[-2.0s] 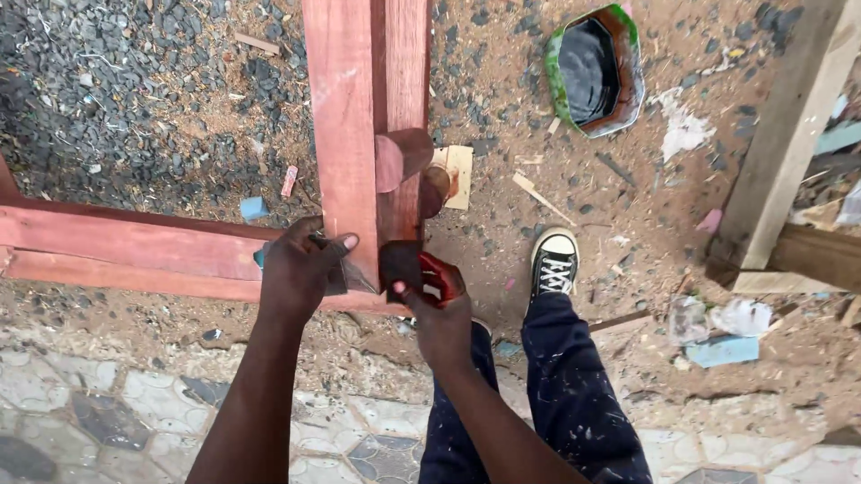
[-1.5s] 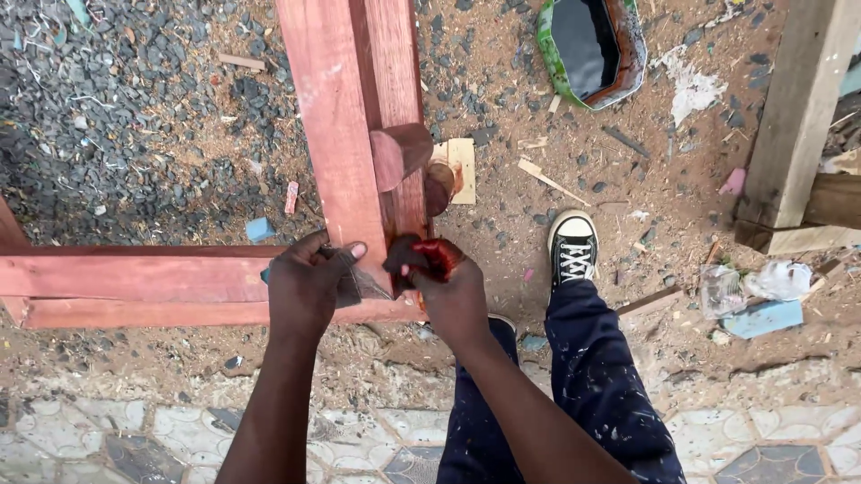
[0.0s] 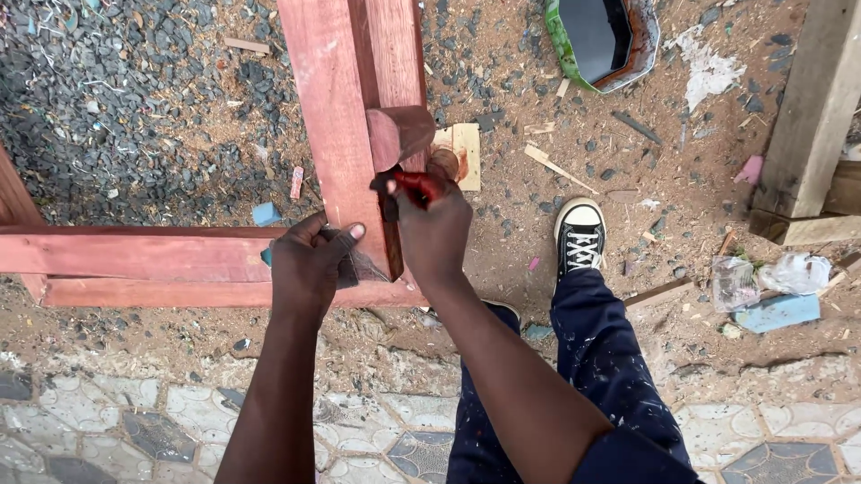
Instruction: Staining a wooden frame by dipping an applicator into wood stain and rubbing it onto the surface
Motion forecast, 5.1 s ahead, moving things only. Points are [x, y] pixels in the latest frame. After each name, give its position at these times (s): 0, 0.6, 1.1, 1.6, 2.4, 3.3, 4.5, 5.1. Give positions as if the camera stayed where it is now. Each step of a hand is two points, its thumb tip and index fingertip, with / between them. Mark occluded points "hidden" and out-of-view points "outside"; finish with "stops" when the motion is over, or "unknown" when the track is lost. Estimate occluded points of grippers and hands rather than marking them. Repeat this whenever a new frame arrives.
dark stain-soaked sponge: [389, 191] [409, 289] [406, 277] [410, 184] [389, 245] [410, 190] [391, 241] [418, 258]
right hand: [387, 192]/[395, 188] [416, 284]/[416, 281] [408, 277]/[413, 274] [416, 179]/[413, 161] [394, 252]/[400, 237] [413, 185]/[411, 172] [395, 245]/[403, 237] [415, 249]/[413, 239]

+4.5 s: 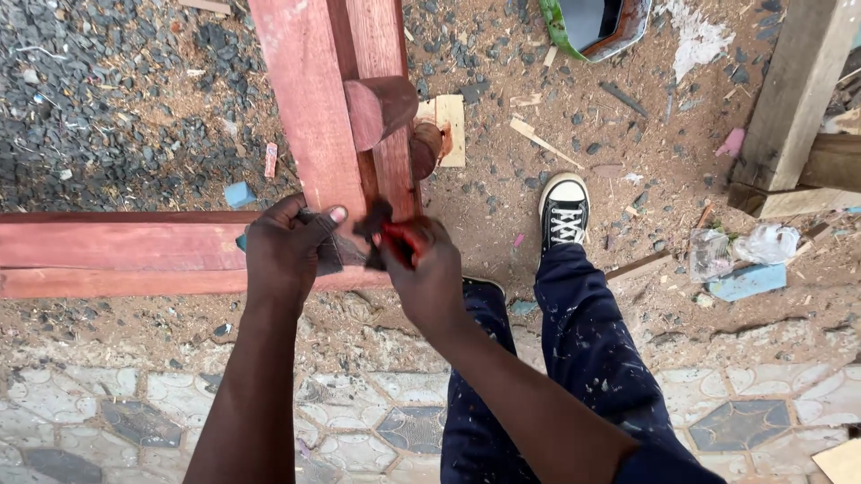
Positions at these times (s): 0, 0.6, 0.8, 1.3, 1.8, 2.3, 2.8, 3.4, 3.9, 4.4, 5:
dark stain-soaked sponge: [375, 231] [404, 247] [427, 194] [403, 175] [389, 253] [398, 264] [416, 261] [626, 81] outside outside outside
left hand: [341, 215]/[329, 204] [345, 216]/[331, 206] [342, 216]/[328, 206] [340, 214]/[326, 203] [344, 214]/[330, 204] [336, 216]/[324, 205] [346, 216]/[322, 200] [508, 196]/[470, 169] [642, 162]/[618, 142] [656, 123]/[648, 125] [677, 114]/[676, 116]
right hand: [379, 236]/[387, 227] [400, 238]/[398, 227] [437, 187]/[429, 168] [391, 163]/[399, 148] [392, 247]/[401, 235] [401, 259]/[406, 245] [418, 259]/[422, 239] [644, 65]/[654, 49] [620, 20]/outside [605, 4]/outside [598, 5]/outside

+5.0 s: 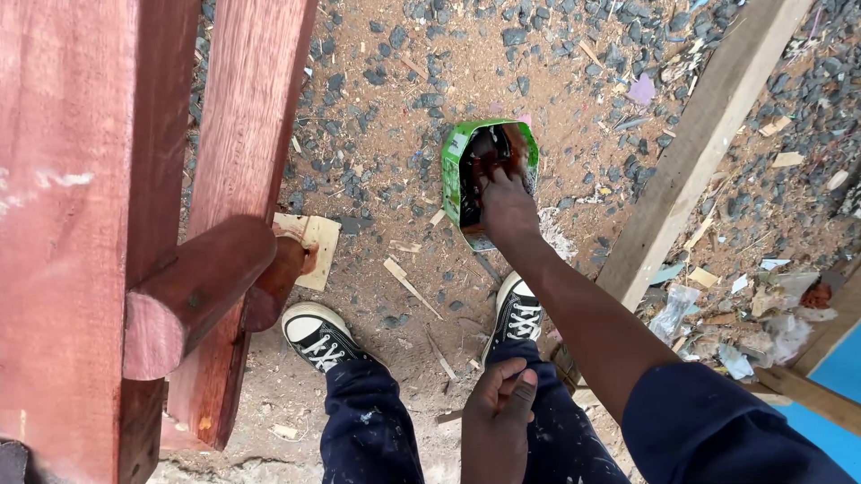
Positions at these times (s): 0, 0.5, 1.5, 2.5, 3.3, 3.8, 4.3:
dark stain-soaked sponge: [480, 167] [479, 188] [489, 197] [498, 192] [487, 200] [369, 259] [184, 303]
left hand: [529, 376]/[527, 363] [525, 370]/[525, 361] [533, 380]/[535, 365] [532, 376]/[536, 367] [524, 375]/[528, 368] [472, 379]/[475, 384] [468, 396]/[446, 376]
right hand: [487, 206]/[483, 182] [507, 184]/[500, 177] [509, 163]/[512, 176] [512, 187]/[505, 192] [477, 210]/[485, 180] [381, 256]/[376, 215] [227, 337]/[229, 281]

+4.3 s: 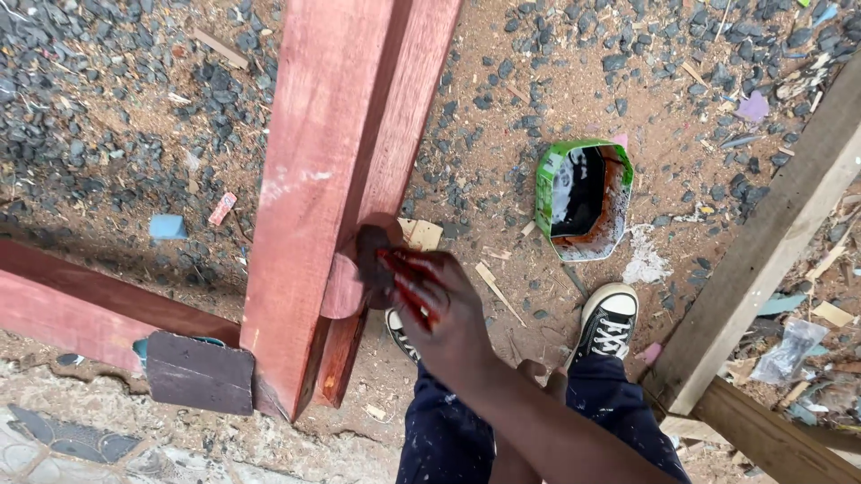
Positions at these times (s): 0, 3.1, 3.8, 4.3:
dark stain-soaked sponge: [375, 265] [410, 217] [395, 275] [397, 221]
right hand: [392, 296]/[398, 255] [422, 216]/[417, 209] [410, 282]/[408, 262] [404, 221]/[381, 215]

